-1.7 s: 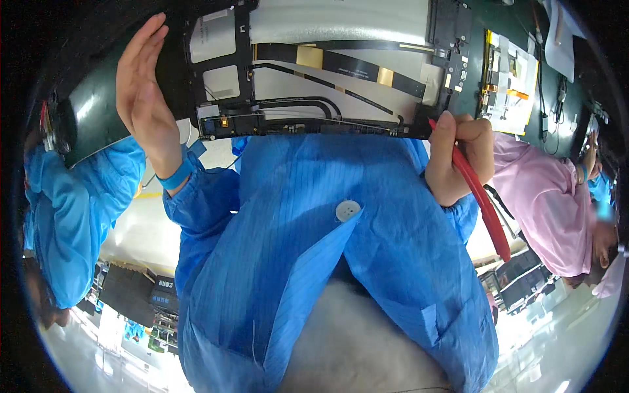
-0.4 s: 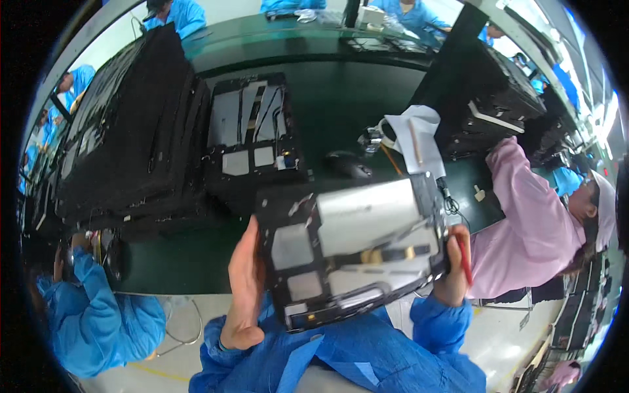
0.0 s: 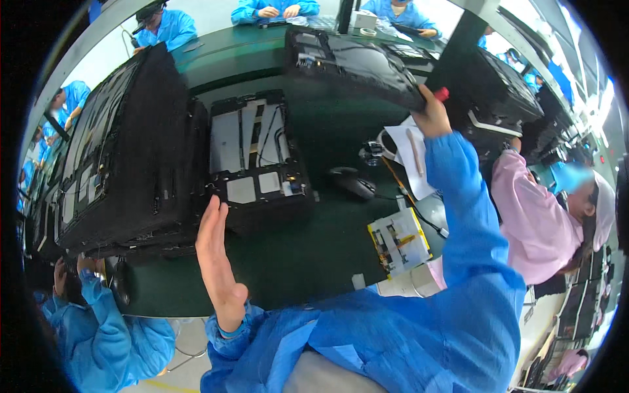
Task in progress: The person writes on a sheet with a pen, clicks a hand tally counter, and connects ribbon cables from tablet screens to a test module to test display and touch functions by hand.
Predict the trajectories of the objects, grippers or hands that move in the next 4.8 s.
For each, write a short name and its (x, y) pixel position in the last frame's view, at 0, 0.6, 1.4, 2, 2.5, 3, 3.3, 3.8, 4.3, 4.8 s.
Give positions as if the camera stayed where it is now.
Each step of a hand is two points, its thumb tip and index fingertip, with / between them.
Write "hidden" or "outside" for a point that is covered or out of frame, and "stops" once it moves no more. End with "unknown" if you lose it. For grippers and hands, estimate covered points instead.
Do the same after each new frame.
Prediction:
tablet screen assembly with ribbon cables: (354, 67) (312, 98) (312, 98) (312, 98) hidden hidden hidden hidden hidden hidden
tablet screen assembly with ribbon cables: (254, 147) (254, 147) (248, 156) (243, 162) (249, 156) (309, 323) (306, 295) (308, 289) (294, 293) (275, 299)
red pen: (441, 94) (375, 85) (374, 139) hidden hidden hidden hidden hidden hidden hidden
left hand: (245, 296)/(212, 213) (260, 277)/(243, 238) outside/(147, 392) (251, 253)/(209, 232) (256, 255)/(209, 230) (245, 331)/(244, 295) (266, 324)/(266, 308) (303, 298)/(299, 273) (274, 311)/(265, 279) (231, 348)/(217, 291)
right hand: (410, 94)/(408, 89) (378, 86)/(380, 81) (357, 140)/(352, 129) (299, 141)/(292, 141) (313, 124)/(304, 111) (387, 269)/(345, 234) (330, 243)/(312, 227) (350, 304)/(333, 291) (302, 304)/(287, 283) (265, 316)/(251, 284)

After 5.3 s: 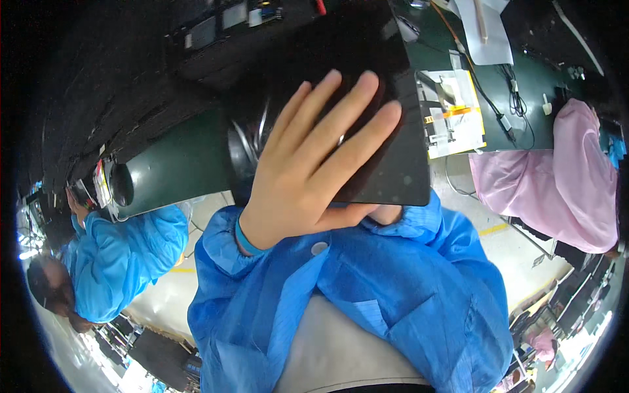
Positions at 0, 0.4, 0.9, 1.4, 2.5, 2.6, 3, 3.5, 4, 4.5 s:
tablet screen assembly with ribbon cables: (329, 113) (339, 119) (337, 116) (344, 112) (338, 117) (338, 118) (340, 115) (364, 112) (362, 111) (370, 107)
clear protective film: (329, 113) (334, 119) (309, 112) (324, 113) stops
left hand: (380, 204)/(377, 107) (372, 187)/(394, 139) (379, 116)/(393, 84) (413, 105)/(408, 96) (401, 112)/(396, 115) (402, 111)/(397, 115) (408, 109)/(401, 112) (442, 121)/(442, 112) (427, 122)/(435, 109) (439, 117)/(444, 107)
right hand: (352, 133)/(352, 77) (436, 135)/(445, 92) (436, 122)/(443, 90) (462, 120)/(475, 92) (433, 135)/(428, 117) (431, 136)/(426, 118) (431, 136)/(424, 113) (466, 130)/(475, 104) (444, 120)/(455, 95) (441, 136)/(439, 117)

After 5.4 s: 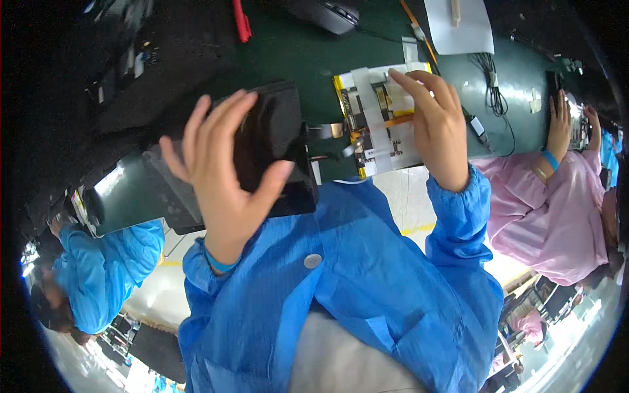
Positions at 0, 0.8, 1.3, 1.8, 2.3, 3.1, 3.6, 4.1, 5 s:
tablet screen assembly with ribbon cables: (241, 157) (210, 174) (217, 169) (215, 175) (206, 183) (211, 180) (217, 173) (229, 166) (236, 157)
clear protective film: (241, 157) (209, 174) (216, 170) (213, 177) (204, 185) (207, 183) (213, 175) (226, 167) (204, 240)
left hand: (290, 159)/(252, 100) (156, 179)/(133, 152) (162, 164)/(145, 140) (157, 164)/(145, 142) (192, 203)/(150, 176) (161, 184)/(145, 163) (147, 161)/(147, 155) (132, 181)/(147, 153) (131, 191)/(130, 159)
right hand: (421, 112)/(400, 78) (420, 106)/(398, 74) (413, 123)/(402, 92) (263, 224)/(237, 205) (304, 236)/(299, 230) (325, 230)/(316, 222) (264, 214)/(249, 199) (281, 204)/(266, 192) (253, 290)/(240, 277)

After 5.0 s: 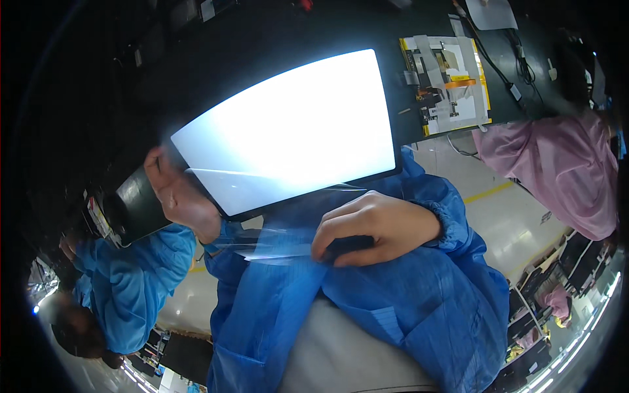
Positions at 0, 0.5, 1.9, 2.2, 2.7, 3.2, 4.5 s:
tablet screen assembly with ribbon cables: (290, 133) (297, 133) (293, 132) (289, 133) (297, 133) (297, 143) (297, 143)
clear protective film: (270, 221) (268, 211) (360, 136) (382, 129) (371, 127) (304, 158) (296, 143)
left hand: (166, 180)/(161, 146) (174, 167)/(178, 157) (208, 184)/(177, 151) (213, 187)/(171, 150) (201, 172)/(187, 139) (258, 218)/(226, 186) (146, 206)/(130, 191)
right hand: (340, 270)/(322, 257) (340, 261)/(324, 256) (428, 120)/(428, 122) (439, 118)/(440, 120) (413, 94)/(409, 94) (289, 158)/(261, 154) (364, 190)/(355, 145)

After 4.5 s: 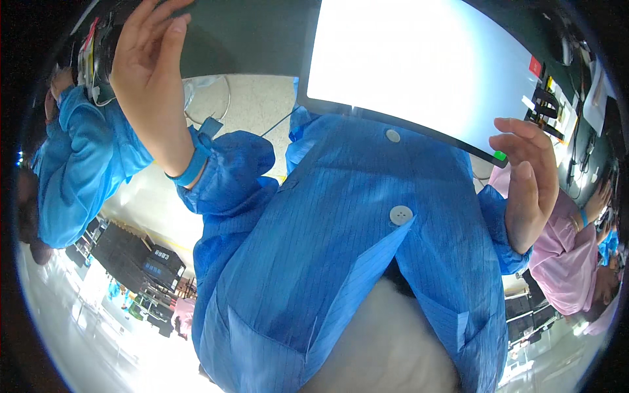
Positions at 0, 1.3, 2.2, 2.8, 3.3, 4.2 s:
clear protective film: (418, 69) (418, 69) (418, 69) (418, 69) (409, 60) (415, 65)
white USB cable: hidden (509, 181) (576, 129) (513, 194) (533, 126) (519, 140)
left hand: (187, 13)/outside (538, 100)/(569, 77) (526, 51)/(535, 33) (377, 100)/(403, 27) (332, 35)/outside (370, 47)/outside
right hand: (524, 166)/(514, 119) (532, 208)/(522, 184) (557, 145)/(534, 128) (599, 210)/(606, 203) (521, 130)/(526, 128) (514, 144)/(521, 137)

